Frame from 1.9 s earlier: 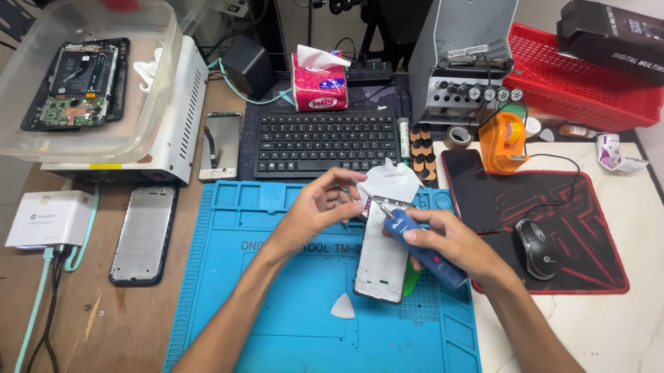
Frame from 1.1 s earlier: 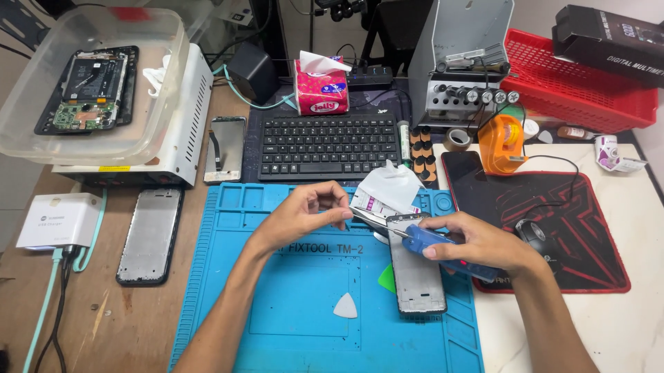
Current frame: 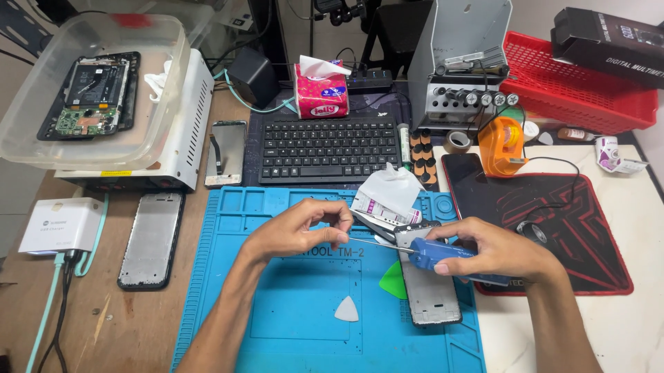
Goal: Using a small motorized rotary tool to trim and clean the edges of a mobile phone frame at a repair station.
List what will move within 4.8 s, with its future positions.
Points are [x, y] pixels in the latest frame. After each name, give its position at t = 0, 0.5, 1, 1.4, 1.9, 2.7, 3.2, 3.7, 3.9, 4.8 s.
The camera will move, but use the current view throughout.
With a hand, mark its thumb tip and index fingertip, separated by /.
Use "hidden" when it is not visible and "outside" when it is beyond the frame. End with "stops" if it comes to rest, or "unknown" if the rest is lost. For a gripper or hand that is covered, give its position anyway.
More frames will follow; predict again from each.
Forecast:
blue handheld rotary tool: [451, 259] [454, 263] [452, 238] [445, 241] [441, 229] [439, 228] [444, 230] [426, 236] [422, 236] [384, 274]
silver phone frame with black edges: [427, 274] [431, 276] [414, 245] [411, 247] [403, 224] [402, 224] [403, 228] [385, 230] [379, 225] [338, 188]
left hand: [352, 238]/[339, 238] [351, 242]/[340, 243] [340, 204]/[339, 207] [343, 201]/[329, 213] [340, 188]/[337, 191] [374, 229]/[339, 241] [376, 212]/[371, 231] [354, 190]/[407, 200] [345, 190]/[400, 201] [362, 206]/[369, 195]
right hand: [434, 269]/[425, 262] [438, 272]/[424, 262] [433, 234]/[420, 230] [425, 237]/[412, 230] [429, 219]/[414, 213] [430, 216]/[413, 209] [442, 220]/[413, 202] [414, 230]/[396, 215] [409, 228]/[396, 217] [364, 262]/[353, 264]

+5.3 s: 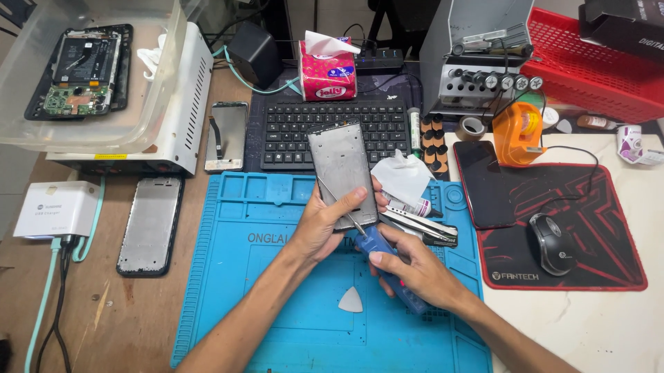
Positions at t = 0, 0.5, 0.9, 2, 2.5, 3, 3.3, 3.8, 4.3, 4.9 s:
blue handheld rotary tool: [390, 266] [392, 267] [390, 265] [393, 265] [391, 274] [386, 281] [386, 277] stops
silver phone frame with black edges: [342, 176] [339, 174] [342, 177] [345, 179] [325, 170] [306, 159] [315, 164] [320, 169] [316, 167] [327, 173]
left hand: [365, 191]/[375, 182] [364, 189]/[373, 179] [370, 192]/[377, 184] [373, 192]/[378, 186] [284, 163]/[356, 168] [261, 150]/[332, 150] [268, 153]/[339, 154] [275, 157]/[348, 164] [271, 157]/[346, 165] [281, 161]/[357, 173]
right hand: [370, 254]/[365, 258] [369, 256]/[369, 263] [368, 255]/[371, 261] [370, 254]/[373, 261] [362, 264]/[378, 272] [357, 275]/[368, 280] [358, 269]/[373, 277] [357, 264]/[375, 273] [357, 265]/[374, 275] [361, 262]/[374, 272]

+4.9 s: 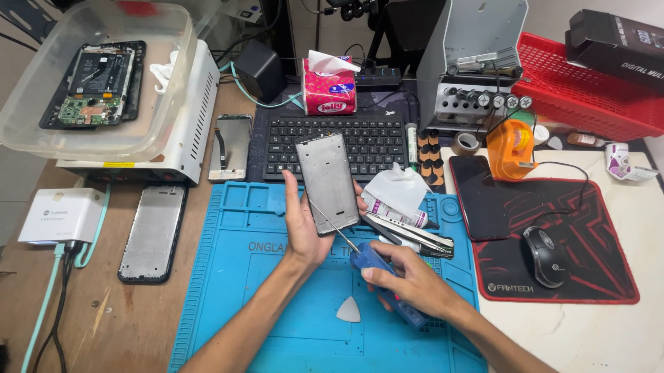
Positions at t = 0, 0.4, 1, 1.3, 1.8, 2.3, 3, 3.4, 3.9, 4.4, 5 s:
blue handheld rotary tool: [385, 282] [385, 280] [384, 287] [381, 287] [385, 282] [392, 274] [398, 258] [407, 251] stops
silver phone frame with black edges: [328, 183] [329, 184] [307, 170] [307, 170] [321, 177] [322, 176] [324, 167] [325, 163] [331, 166] stops
left hand: [284, 171]/[356, 184] [286, 173]/[358, 186] [260, 165]/[333, 167] [262, 165]/[335, 168] [279, 166]/[346, 171] [293, 170]/[346, 171] [297, 160]/[345, 158] [295, 155]/[344, 156] [300, 156]/[347, 157] [300, 157]/[343, 156] [302, 157]/[347, 160]
right hand: [360, 270]/[373, 280] [360, 270]/[370, 279] [356, 281]/[366, 285] [354, 280]/[366, 285] [359, 271]/[369, 279] [371, 264]/[371, 271] [376, 265]/[376, 250] [389, 267]/[390, 232] [392, 270]/[394, 234] [396, 266]/[399, 231] [393, 270]/[395, 236]

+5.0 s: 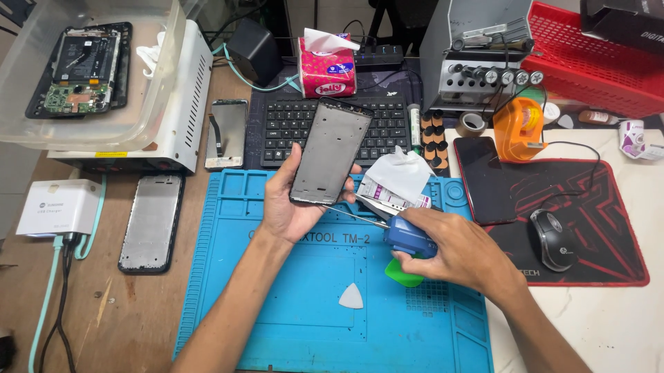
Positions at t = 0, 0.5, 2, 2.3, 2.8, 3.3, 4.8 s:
silver phone frame with black edges: [330, 153] [329, 154] [347, 164] stops
left hand: [298, 142]/[346, 144] [296, 140]/[347, 146] [317, 147]/[363, 158] [314, 147]/[362, 156] [315, 147]/[364, 156] [316, 147]/[364, 157] [321, 151]/[366, 158]

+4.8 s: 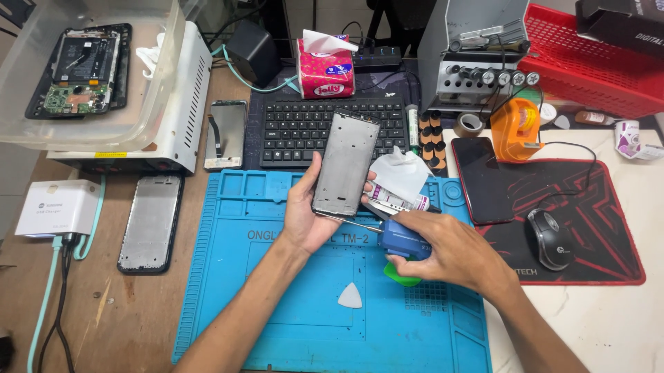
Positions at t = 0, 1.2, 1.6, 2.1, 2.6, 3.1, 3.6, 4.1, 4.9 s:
blue handheld rotary tool: [407, 240] [409, 236] [408, 237] [416, 226] [429, 232] [432, 245] stops
silver phone frame with black edges: [345, 165] [339, 162] [328, 149] [343, 164] [390, 227] [396, 245] [401, 250] stops
left hand: [320, 151]/[364, 158] [311, 151]/[350, 149] [300, 145]/[339, 134] [339, 174]/[344, 143] [367, 193]/[372, 166] [358, 186]/[352, 172] [351, 193]/[345, 188] [346, 200]/[337, 194] [342, 196]/[331, 199]
right hand: [388, 262]/[389, 226] [392, 256]/[390, 220] [390, 257]/[389, 222] [398, 241]/[395, 214] [405, 222]/[392, 209] [399, 236]/[393, 224] [406, 243]/[403, 228] [404, 250]/[402, 232] [404, 252]/[402, 231]

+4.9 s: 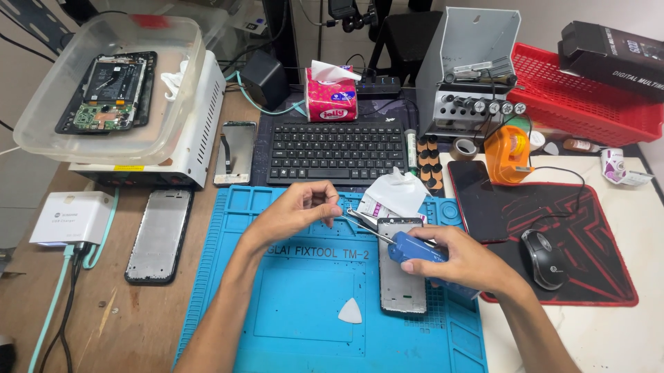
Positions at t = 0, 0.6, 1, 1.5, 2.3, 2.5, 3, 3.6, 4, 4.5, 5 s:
silver phone frame with black edges: [402, 266] [405, 251] [403, 251] [403, 260] [402, 262] [403, 261] [404, 267] [406, 273] [406, 262] [403, 263] [400, 261]
left hand: [345, 210]/[334, 214] [353, 218]/[350, 221] [347, 194]/[349, 201] [342, 201]/[345, 199] [335, 199]/[338, 199] [339, 204]/[342, 200] [342, 213]/[340, 215] [337, 222]/[331, 224] [334, 204]/[340, 200] [340, 209]/[342, 206] [337, 200]/[339, 199]
right hand: [403, 266]/[401, 246] [416, 247]/[406, 232] [412, 249]/[402, 234] [405, 258]/[405, 240] [400, 262]/[400, 239] [402, 262]/[402, 239] [406, 268]/[401, 251] [411, 274]/[404, 253] [414, 261]/[405, 240] [411, 264]/[404, 243] [403, 263]/[399, 241]

